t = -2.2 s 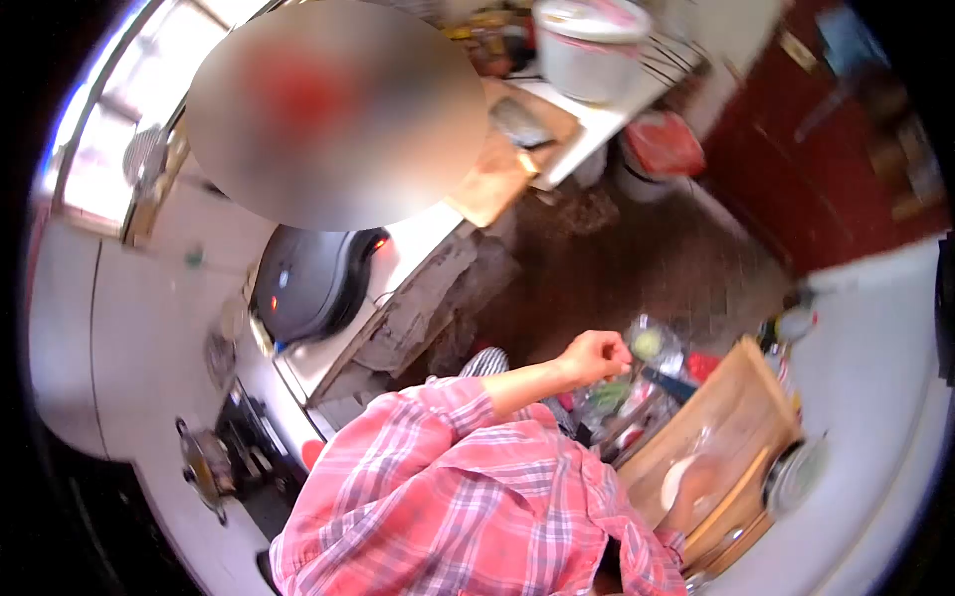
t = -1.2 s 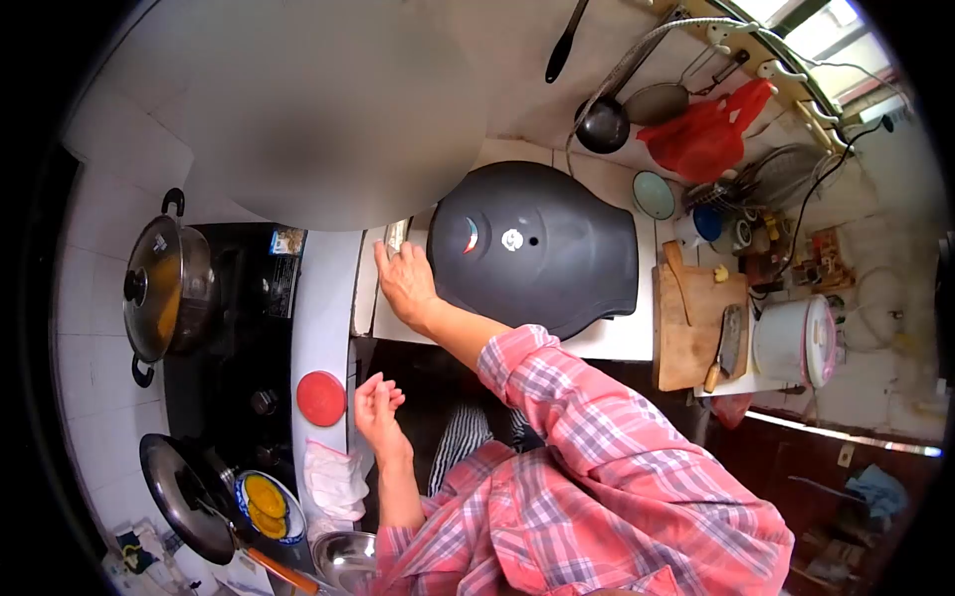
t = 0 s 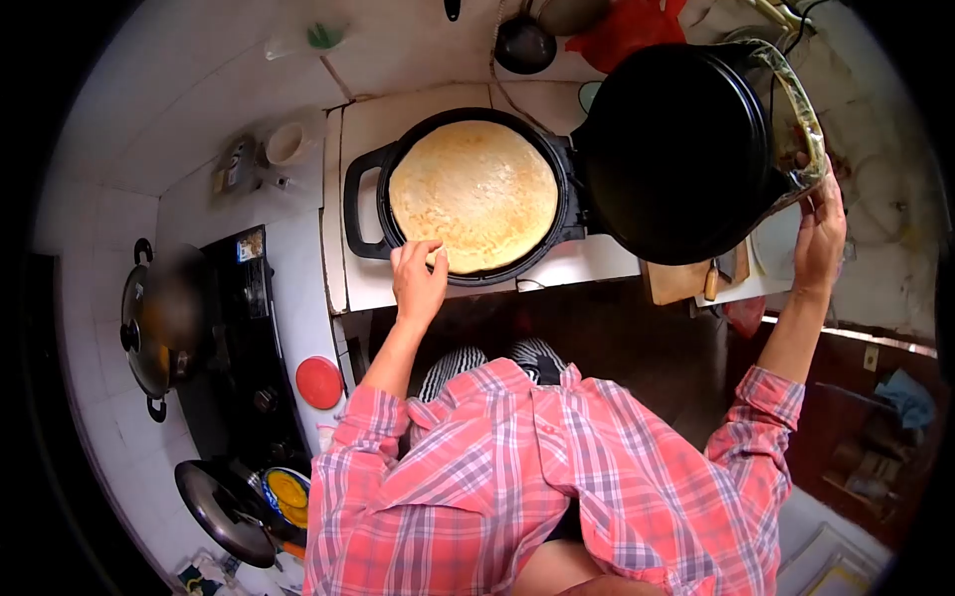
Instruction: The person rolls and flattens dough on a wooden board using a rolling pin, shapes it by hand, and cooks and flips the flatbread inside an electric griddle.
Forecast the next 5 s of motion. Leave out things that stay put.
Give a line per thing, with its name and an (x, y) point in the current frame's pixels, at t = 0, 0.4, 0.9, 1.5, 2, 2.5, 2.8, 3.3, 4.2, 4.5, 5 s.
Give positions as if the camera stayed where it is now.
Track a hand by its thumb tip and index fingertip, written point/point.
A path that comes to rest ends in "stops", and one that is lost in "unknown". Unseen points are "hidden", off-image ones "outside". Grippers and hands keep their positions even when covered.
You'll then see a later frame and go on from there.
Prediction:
golden cooked flatbread: (473, 195) (478, 190) (466, 184) (462, 183) (470, 186) (492, 180) (504, 182) (521, 181) (424, 136) (460, 139) (511, 187)
left hand: (439, 254)/(437, 245) (430, 231)/(426, 224) (433, 235)/(428, 231) (440, 249)/(432, 244) (480, 256)/(471, 246) (552, 212)/(547, 192) (546, 224)/(543, 190) (539, 213)/(533, 190) (385, 85)/(378, 78) (442, 105)/(428, 97) (449, 189)/(435, 189)
right hand: (829, 180)/(818, 157) (732, 245)/(725, 235) (503, 244)/(522, 235) (514, 224)/(527, 219) (541, 214)/(543, 208) (567, 235)/(570, 229) (584, 247)/(584, 242) (552, 213)/(546, 218) (453, 232)/(448, 217) (503, 201)/(497, 190) (552, 216)/(560, 213)

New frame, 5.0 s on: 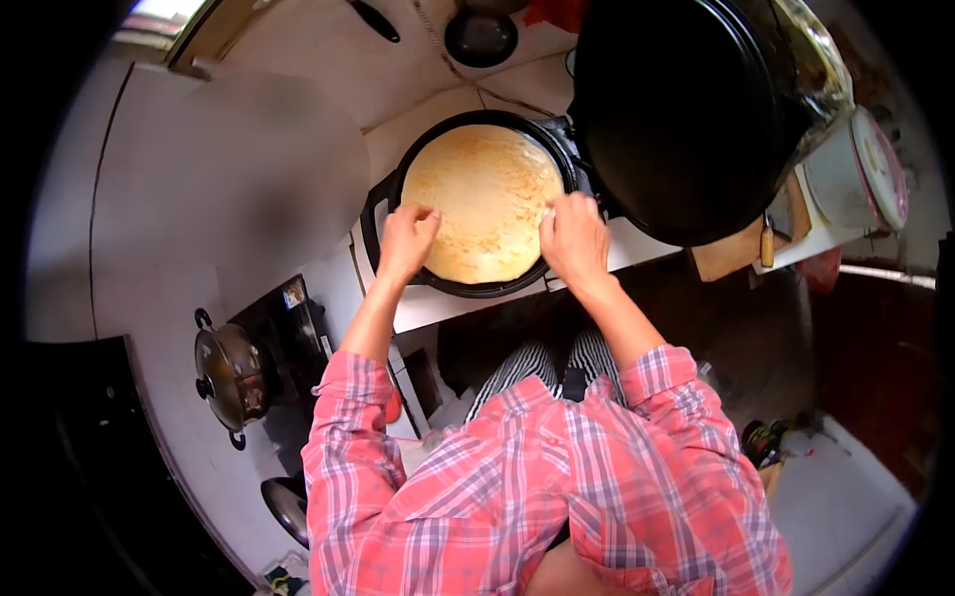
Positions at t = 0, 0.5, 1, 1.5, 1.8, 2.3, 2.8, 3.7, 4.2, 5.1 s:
black electric griddle lid: (683, 107) (683, 107) (692, 102) (529, 106) (406, 219) (342, 227) (322, 245) (426, 212) (597, 320) hidden
golden cooked flatbread: (482, 203) (462, 208) (459, 212) (446, 219) (436, 228) (421, 240) (435, 232) hidden hidden hidden
round of raw dough: hidden hidden hidden hidden hidden hidden hidden hidden (709, 573) (693, 560)
left hand: (437, 213)/(428, 214) (463, 262)/(449, 258) (466, 269)/(450, 259) (449, 310)/(433, 299) (416, 354)/(406, 347) (439, 306)/(429, 287) (461, 302)/(448, 284) (412, 369)/(407, 359) (655, 388)/(659, 374) (698, 545)/(703, 545)
right hand: (543, 217)/(553, 211) (529, 217)/(533, 198) unknown

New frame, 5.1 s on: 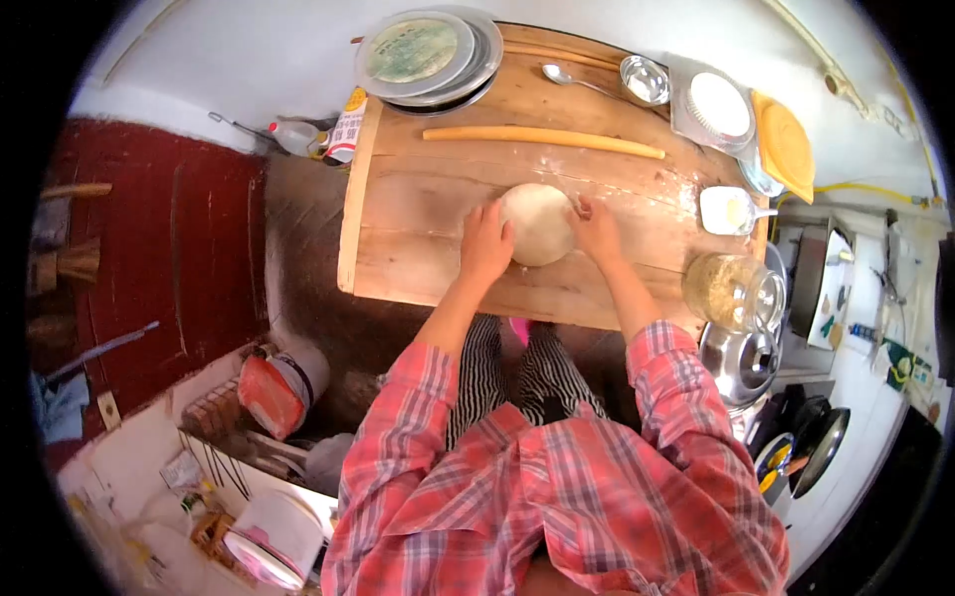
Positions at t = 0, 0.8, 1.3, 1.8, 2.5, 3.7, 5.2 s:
round of raw dough: (536, 223) (533, 185) (546, 202) (546, 202) (546, 202) (546, 202) (567, 186)
wooden rolling pin: (545, 136) (545, 136) (549, 189) (539, 198) (546, 178) (537, 254) (534, 304)
left hand: (511, 223)/(497, 202) (512, 200)/(495, 200) (546, 280)/(537, 271) (501, 146)/(501, 126) (538, 130)/(527, 108) (484, 244)/(474, 220) (546, 180)/(529, 183)
right hand: (566, 209)/(581, 200) (581, 157)/(589, 134) (604, 214)/(604, 192) (600, 163)/(619, 144) (611, 148)/(632, 137) (591, 238)/(603, 215) (589, 321)/(597, 298)

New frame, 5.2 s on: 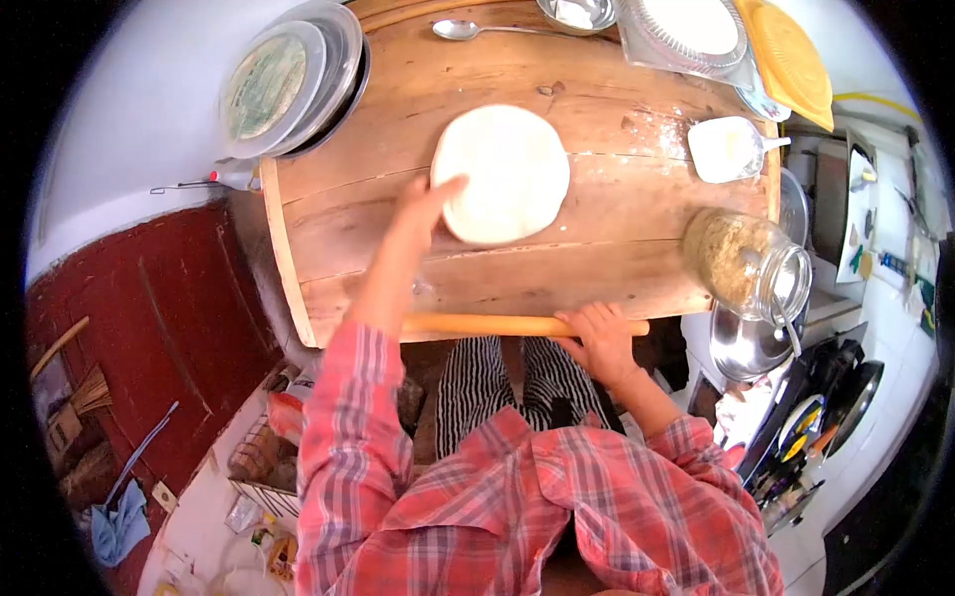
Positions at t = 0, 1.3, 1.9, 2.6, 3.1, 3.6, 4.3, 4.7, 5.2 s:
round of raw dough: (500, 174) (456, 214) (441, 197) (476, 223) (476, 223) (476, 223) (478, 217) (409, 175) (463, 232)
wooden rolling pin: (495, 323) (446, 168) (478, 289) (458, 236) (451, 214) (461, 228) (477, 238) (481, 326) (488, 320)
left hand: (468, 178)/(455, 180) (378, 136)/(370, 125) (392, 157)/(394, 163) (369, 237)/(350, 216) (372, 212)/(359, 186) (402, 243)/(379, 215) (447, 197)/(429, 171) (359, 180)/(349, 181) (426, 344)/(416, 335)
right hand: (559, 339)/(563, 312) (504, 82)/(520, 57) (559, 308)/(555, 281) (514, 166)/(525, 124) (521, 174)/(533, 137) (520, 206)/(536, 166) (553, 247)/(548, 216) (558, 327)/(554, 303) (552, 304)/(540, 272)

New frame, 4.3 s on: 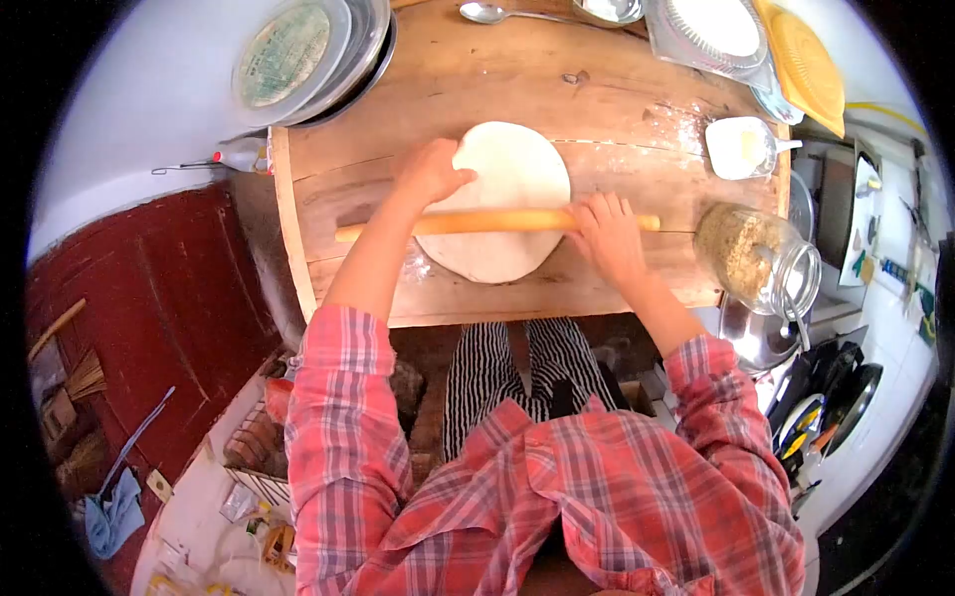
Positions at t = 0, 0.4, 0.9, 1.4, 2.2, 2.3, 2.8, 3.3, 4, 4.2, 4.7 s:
round of raw dough: (494, 201) (425, 156) (476, 216) (476, 216) (476, 216) (476, 216) (476, 216) (469, 207) (426, 200) (466, 222) (459, 212)
wooden rolling pin: (498, 221) (501, 311) (503, 306) (447, 231) (427, 168) (421, 144) (428, 146) (462, 203) (495, 317) (508, 326) (452, 217)
left hand: (469, 178)/(450, 151) (379, 156)/(366, 158) (440, 328)/(430, 318) (372, 246)/(351, 224) (337, 179)/(319, 160) (311, 141)/(299, 132) (343, 155)/(313, 145) (444, 167)/(426, 159) (392, 229)/(399, 234) (483, 278)/(487, 282) (348, 195)/(315, 174)
right hand: (574, 233)/(571, 201) (578, 313)/(576, 288) (572, 290)/(562, 256) (528, 170)/(536, 136) (489, 108)/(493, 74) (465, 48)/(473, 20) (480, 99)/(498, 59) (540, 196)/(527, 175) (556, 307)/(537, 288) (573, 311)/(557, 290) (523, 138)/(542, 96)

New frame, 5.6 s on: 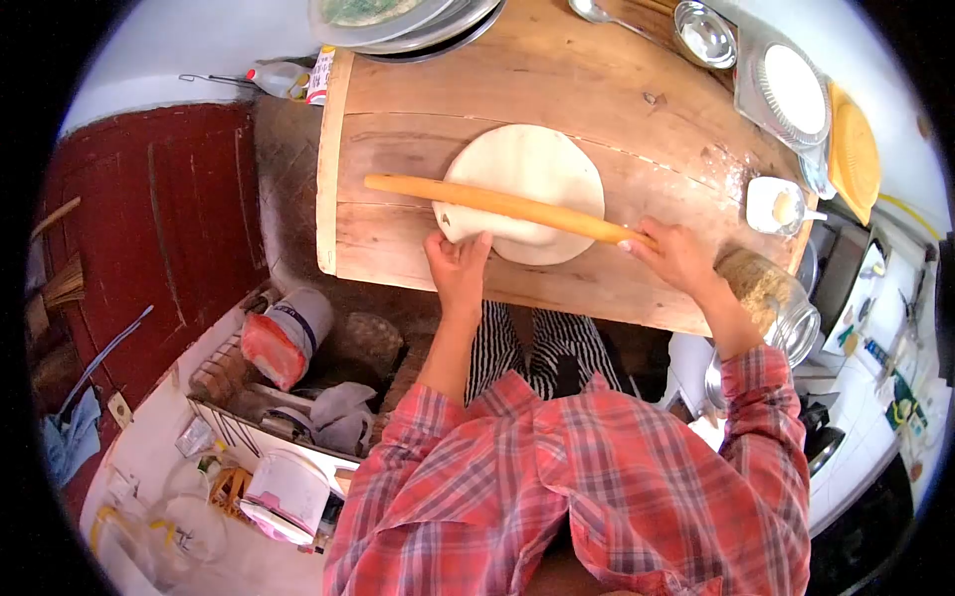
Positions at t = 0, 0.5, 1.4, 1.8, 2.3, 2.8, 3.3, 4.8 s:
round of raw dough: (522, 191) (515, 210) (523, 214) (523, 211) (532, 156) stops
wooden rolling pin: (515, 207) (524, 136) (662, 187) (663, 196) (653, 194) (644, 193) stops
left hand: (482, 232)/(456, 223) (478, 259)/(462, 250) (460, 234)/(441, 221) (479, 182)/(456, 174) (462, 124)/(449, 129) (448, 135)/(450, 148) (439, 131)/(450, 150) (412, 190)/(390, 163)
right hand: (624, 251)/(638, 234) (634, 271)/(659, 258) (666, 294)/(680, 300) (589, 221)/(611, 201) (652, 173)/(660, 168) (770, 190)/(768, 193) (752, 170)/(757, 169) (461, 121)/(488, 72)

